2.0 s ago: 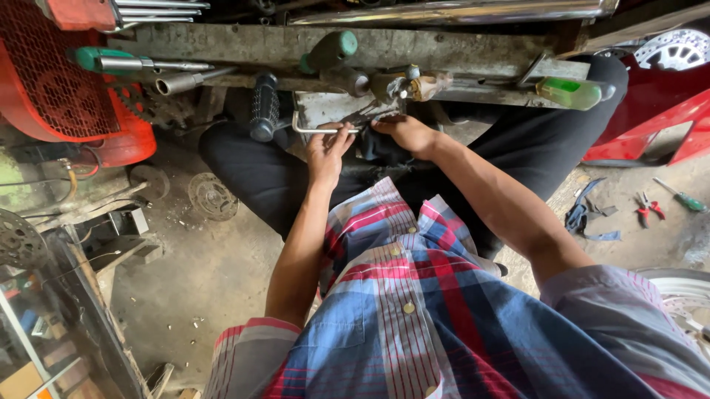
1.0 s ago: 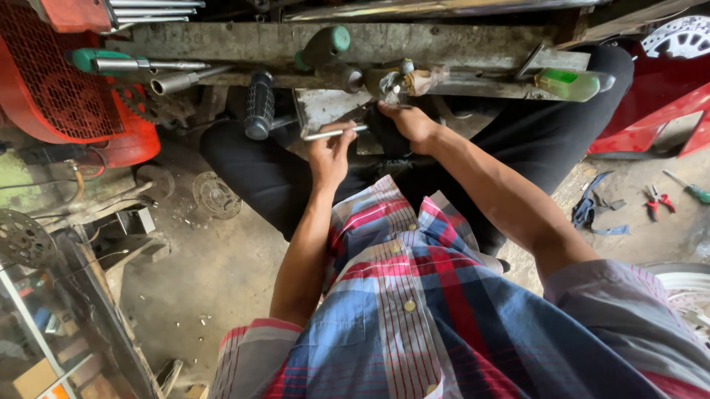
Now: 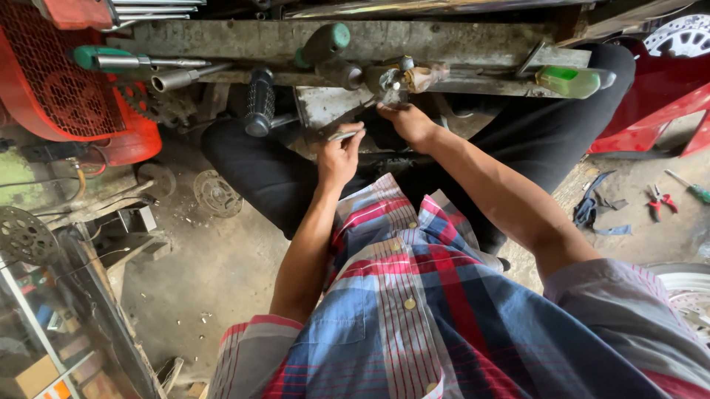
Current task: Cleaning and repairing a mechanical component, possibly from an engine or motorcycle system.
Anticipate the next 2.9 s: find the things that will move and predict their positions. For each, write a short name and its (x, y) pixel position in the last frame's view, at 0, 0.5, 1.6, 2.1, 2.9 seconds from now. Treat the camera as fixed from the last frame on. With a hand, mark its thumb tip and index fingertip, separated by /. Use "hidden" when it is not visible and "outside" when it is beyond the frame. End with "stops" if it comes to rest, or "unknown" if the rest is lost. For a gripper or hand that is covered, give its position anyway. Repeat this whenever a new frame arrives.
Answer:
large silver L-shaped hex key: (345, 134) (344, 134) (305, 136) (286, 136) (302, 143)
dark blue cleaning rag: (383, 132) (380, 135) (342, 145) (342, 149) (374, 151)
left hand: (360, 131)/(358, 127) (353, 128)/(352, 124) (335, 141)/(329, 150) (319, 142)/(307, 157) (312, 146)/(299, 138)
right hand: (380, 107)/(377, 115) (377, 112)/(374, 118) (342, 137)/(336, 128) (346, 148)/(342, 139) (381, 167)/(367, 163)

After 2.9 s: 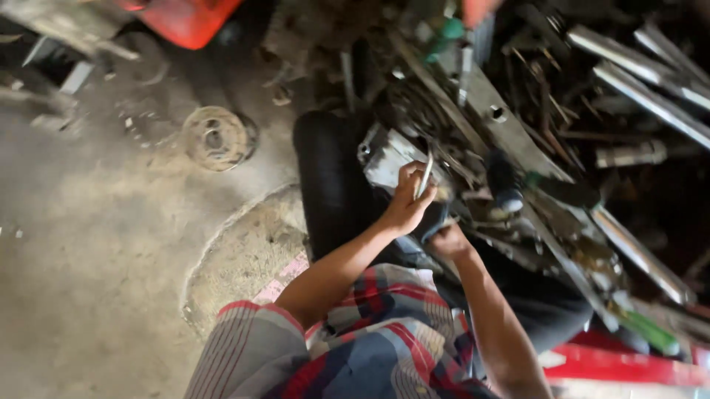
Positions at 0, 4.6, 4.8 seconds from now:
large silver L-shaped hex key: (425, 177) hidden (460, 189)
dark blue cleaning rag: (433, 219) (449, 204) (449, 208)
left hand: (431, 187)/(425, 171) (453, 193)/(450, 194) (459, 185)/(451, 197)
right hand: (427, 234)/(418, 221) (460, 201)/(448, 197) (461, 209)/(454, 206)

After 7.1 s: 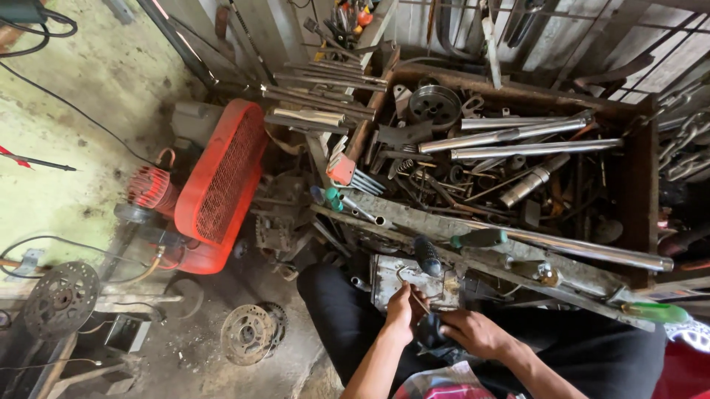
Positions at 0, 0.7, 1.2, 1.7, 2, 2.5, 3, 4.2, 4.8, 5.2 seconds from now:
large silver L-shaped hex key: (415, 295) (435, 291) (463, 314) hidden hidden hidden hidden (456, 286) (459, 294) (455, 293)
dark blue cleaning rag: (430, 331) (471, 308) (481, 306) (457, 302) (459, 309) (481, 331) (467, 308) (473, 304) (476, 308) (470, 307)
left hand: (404, 280)/(413, 289) (436, 298)/(439, 310) (460, 319)/(456, 319) (457, 320)/(452, 320) (456, 324)/(453, 323) (467, 313)/(468, 307) (455, 297)/(456, 295) (450, 291)/(450, 295) (453, 298)/(451, 308) (451, 298)/(450, 309)
right hand: (443, 330)/(441, 319) (484, 294)/(481, 304) (487, 294)/(485, 289) (475, 316)/(470, 295) (467, 324)/(469, 317) (485, 307)/(474, 322) (477, 296)/(472, 303) (492, 307)/(485, 303) (484, 308)/(478, 303) (477, 304)/(474, 301)

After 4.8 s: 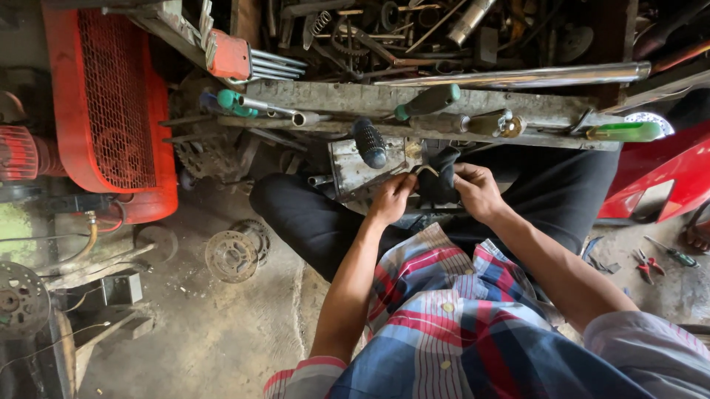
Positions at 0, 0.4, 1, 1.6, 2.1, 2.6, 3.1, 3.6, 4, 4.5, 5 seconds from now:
large silver L-shaped hex key: (419, 171) (415, 170) (410, 168) (420, 175) (409, 185) (397, 178) (403, 171) (410, 165) (408, 166) (409, 163) (402, 162)
dark blue cleaning rag: (439, 180) (433, 180) (424, 180) (436, 184) (434, 170) (408, 201) (413, 191) (424, 171) (424, 172) (424, 169) (422, 163)
left hand: (413, 177)/(414, 187) (411, 177)/(414, 187) (407, 173)/(409, 179) (419, 179)/(417, 176) (410, 191)/(404, 182) (393, 169)/(396, 169) (389, 174)/(387, 168) (403, 172)/(403, 172) (403, 172)/(403, 170) (404, 170)/(399, 171) (396, 168)/(397, 169)
right hand: (447, 176)/(440, 174) (439, 175)/(435, 172) (433, 173)/(429, 176) (441, 167)/(430, 178) (436, 178)/(440, 175) (420, 203)/(422, 199) (422, 198)/(427, 195) (436, 167)/(427, 173) (431, 174)/(426, 176) (432, 172)/(430, 175) (432, 163)/(425, 166)

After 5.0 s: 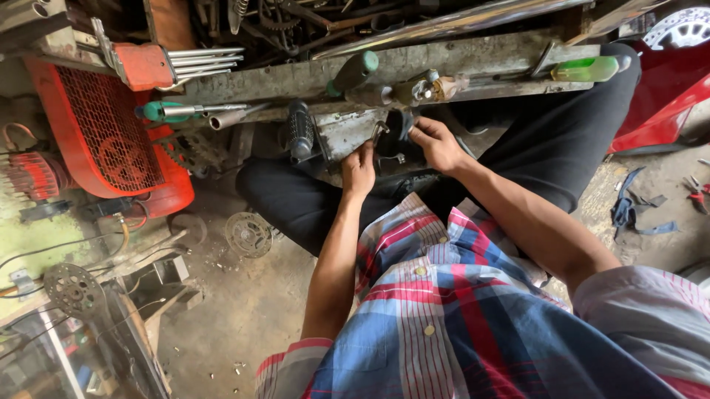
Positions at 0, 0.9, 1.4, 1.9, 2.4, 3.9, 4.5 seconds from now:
large silver L-shaped hex key: (377, 134) (390, 140) (380, 141) (368, 141) (356, 142) (349, 171) (353, 169)
dark blue cleaning rag: (397, 132) (381, 140) (397, 147) (401, 142) (391, 169) (391, 163) (391, 162)
left hand: (370, 143)/(374, 142) (390, 153)/(395, 173) (388, 146)/(384, 140) (395, 142)/(389, 149) (330, 150)/(338, 156) (314, 165)/(321, 159) (316, 164)/(318, 158)
right hand: (407, 131)/(402, 135) (402, 142)/(394, 145) (402, 148)/(403, 148) (401, 154)/(409, 148) (401, 153)/(398, 163) (392, 161)/(388, 166) (395, 163)/(388, 169)

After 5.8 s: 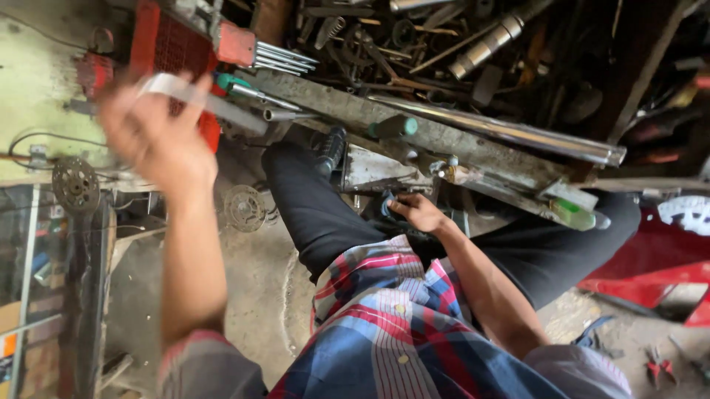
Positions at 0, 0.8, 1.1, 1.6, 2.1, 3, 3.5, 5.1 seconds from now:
large silver L-shaped hex key: (200, 100) outside outside outside outside outside stops
dark blue cleaning rag: (386, 209) (376, 208) (374, 199) (377, 200) (378, 201) (379, 205) (382, 208) (387, 207)
long dark steel rod tool: hidden hidden hidden hidden hidden hidden (385, 53) (366, 15)
left hand: (140, 97)/(134, 90) (273, 2)/(279, 9) (277, 18)/(280, 23) (270, 15)/(272, 26) (272, 38)/(256, 39) (323, 74)/(315, 66) (370, 84)/(375, 68) outside
right hand: (389, 203)/(389, 210) (384, 205)/(391, 202) (384, 198)/(396, 174) (384, 200)/(392, 179) (386, 200)/(397, 173) (387, 202)/(395, 191) (404, 230)/(411, 212) (395, 208)/(403, 192)

